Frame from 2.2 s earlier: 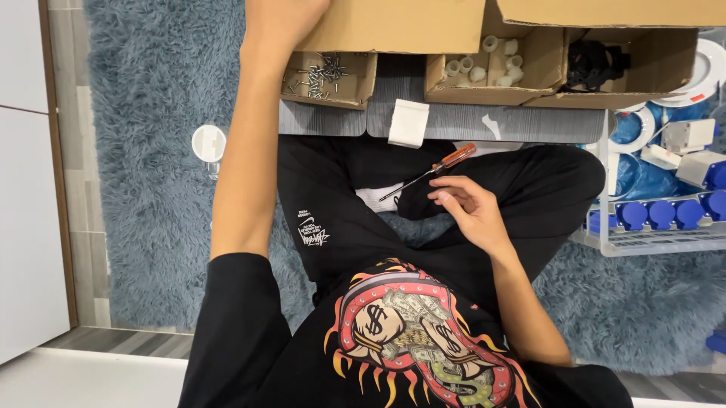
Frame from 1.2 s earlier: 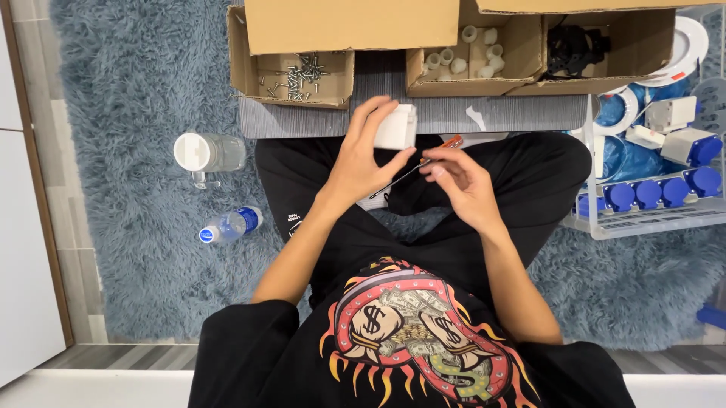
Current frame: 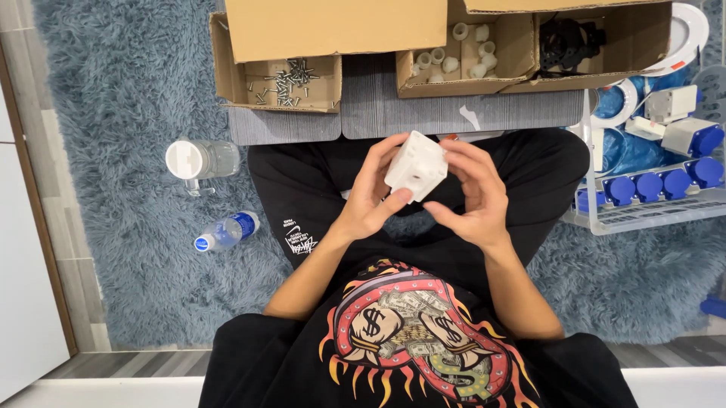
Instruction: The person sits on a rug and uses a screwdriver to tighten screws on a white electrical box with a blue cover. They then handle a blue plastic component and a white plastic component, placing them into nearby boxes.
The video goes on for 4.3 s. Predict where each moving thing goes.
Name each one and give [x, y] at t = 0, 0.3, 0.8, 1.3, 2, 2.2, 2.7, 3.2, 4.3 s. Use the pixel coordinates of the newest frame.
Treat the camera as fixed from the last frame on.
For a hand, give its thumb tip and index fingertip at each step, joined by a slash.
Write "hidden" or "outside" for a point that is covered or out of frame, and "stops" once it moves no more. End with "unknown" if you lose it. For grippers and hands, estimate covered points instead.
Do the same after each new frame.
white plastic electrical box: [416, 167] [425, 176] [427, 186] [426, 184] [407, 176] [408, 176] [407, 190] [409, 197] [409, 196]
small white scrap: [468, 116] [468, 116] [468, 116] [468, 116] [458, 125] [458, 137] [438, 178] hidden hidden
left hand: [411, 191]/[406, 133] [425, 212]/[411, 144] [427, 216]/[415, 154] [418, 218]/[416, 152] [395, 199]/[399, 151] [395, 197]/[397, 151] [393, 206]/[401, 163] [391, 209]/[405, 166] [387, 205]/[407, 165]
right hand: [424, 202]/[449, 152] [438, 208]/[456, 147] [430, 220]/[455, 156] [424, 219]/[452, 160] [464, 132]/[465, 123] [466, 140]/[466, 136] [443, 180]/[442, 170] [442, 186]/[438, 181] [442, 185]/[436, 179]

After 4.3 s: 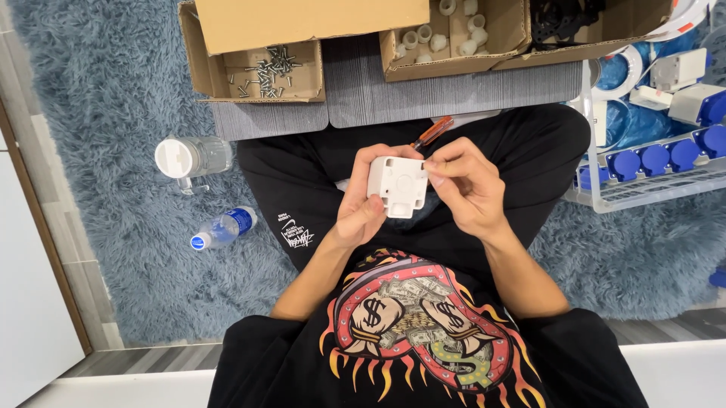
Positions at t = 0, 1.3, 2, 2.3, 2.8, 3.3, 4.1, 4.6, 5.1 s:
white plastic electrical box: [398, 186] [388, 190] [385, 193] [387, 193] [379, 195] [372, 182] [389, 156] [400, 156] [407, 154]
left hand: [376, 197]/[396, 153] [405, 223]/[377, 181] [403, 218]/[375, 180] [405, 216]/[378, 179] [393, 217]/[373, 176] [373, 201]/[362, 166] [403, 182]/[381, 130] [394, 180]/[379, 120] [406, 184]/[401, 165]
right hand: [434, 172]/[427, 166] [414, 201]/[407, 200] [411, 201]/[402, 197] [410, 197]/[402, 196] [407, 194]/[397, 191] [424, 143]/[417, 139] [432, 131]/[420, 115] [405, 186]/[411, 132] [422, 170]/[414, 120]

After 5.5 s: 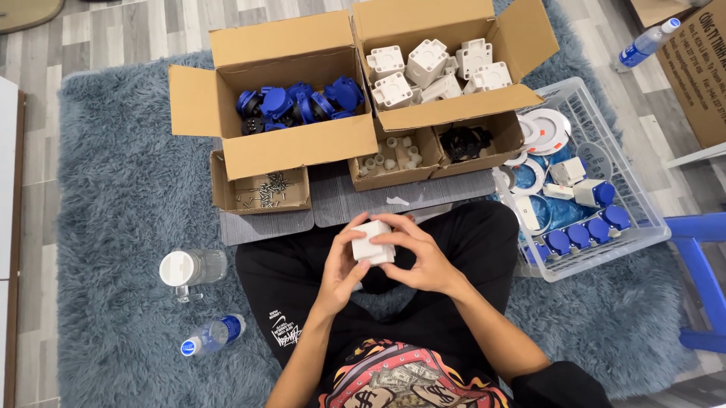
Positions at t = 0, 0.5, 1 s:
white plastic electrical box: [373, 243] [389, 227] [453, 84]
left hand: [370, 261]/[367, 239] [363, 247]/[362, 223] [365, 246]/[364, 235]
right hand: [378, 262]/[369, 238] [399, 247]/[394, 228] [447, 100]/[458, 61]

